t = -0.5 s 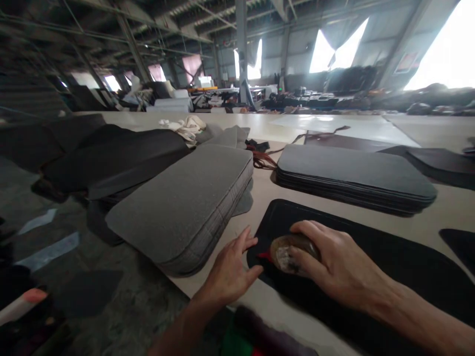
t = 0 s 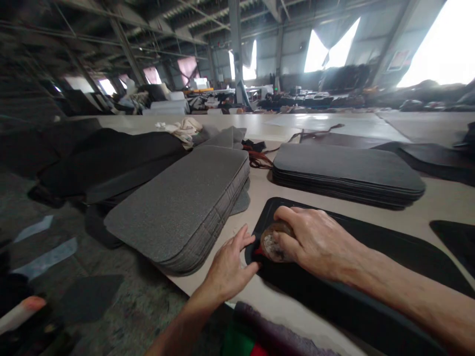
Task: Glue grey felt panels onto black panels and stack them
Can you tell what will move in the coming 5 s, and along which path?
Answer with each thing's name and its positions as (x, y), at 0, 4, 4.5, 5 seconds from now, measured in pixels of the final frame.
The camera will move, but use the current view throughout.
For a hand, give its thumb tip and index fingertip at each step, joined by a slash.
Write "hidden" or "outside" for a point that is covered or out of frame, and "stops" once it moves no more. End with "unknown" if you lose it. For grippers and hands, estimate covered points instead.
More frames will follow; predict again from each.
grey felt panel: (182, 198) (182, 198) (178, 189) (176, 188)
left hand: (256, 263)/(248, 225) (184, 244)/(182, 238) (175, 238)/(177, 245) (179, 239)/(180, 248)

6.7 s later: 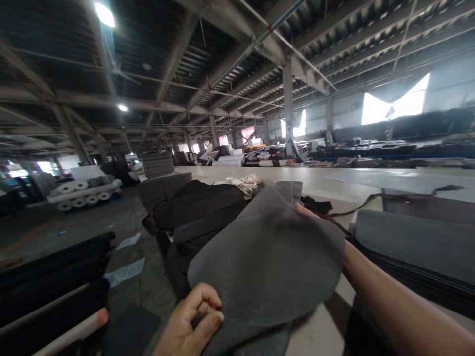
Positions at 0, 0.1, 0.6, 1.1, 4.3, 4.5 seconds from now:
grey felt panel: (263, 262) (256, 265) (245, 258) (242, 261) outside outside
left hand: (222, 306)/(217, 315) (217, 308)/(212, 315) (193, 311)/(189, 311) (218, 339)/(221, 310) (358, 301)/(345, 303) (359, 314)/(346, 312)
right hand: (285, 213)/(278, 214) (282, 230)/(273, 223) (282, 266)/(267, 237) (275, 272)/(272, 262) unknown

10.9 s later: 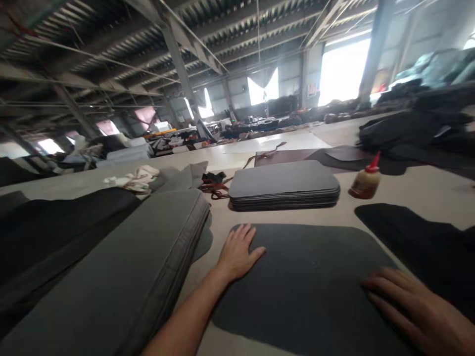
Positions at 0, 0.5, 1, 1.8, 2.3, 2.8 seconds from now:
grey felt panel: (308, 287) (308, 287) (308, 287) (308, 287) (307, 251) (305, 211)
left hand: (264, 248)/(256, 229) (262, 248)/(251, 228) (240, 235)/(236, 223) (240, 282)/(240, 257) unknown
right hand: (379, 299)/(362, 289) (319, 259)/(324, 236) (322, 252)/(327, 233) (367, 300)/(356, 265) unknown

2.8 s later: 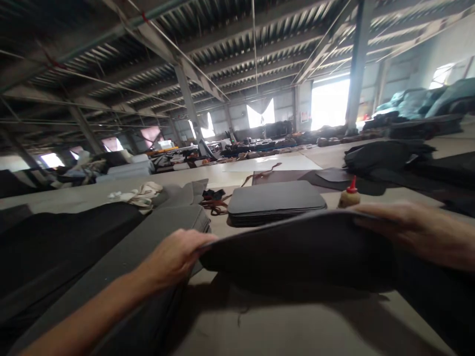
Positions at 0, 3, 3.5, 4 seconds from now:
grey felt panel: (289, 222) (270, 195) stops
right hand: (350, 209)/(334, 206) outside unknown

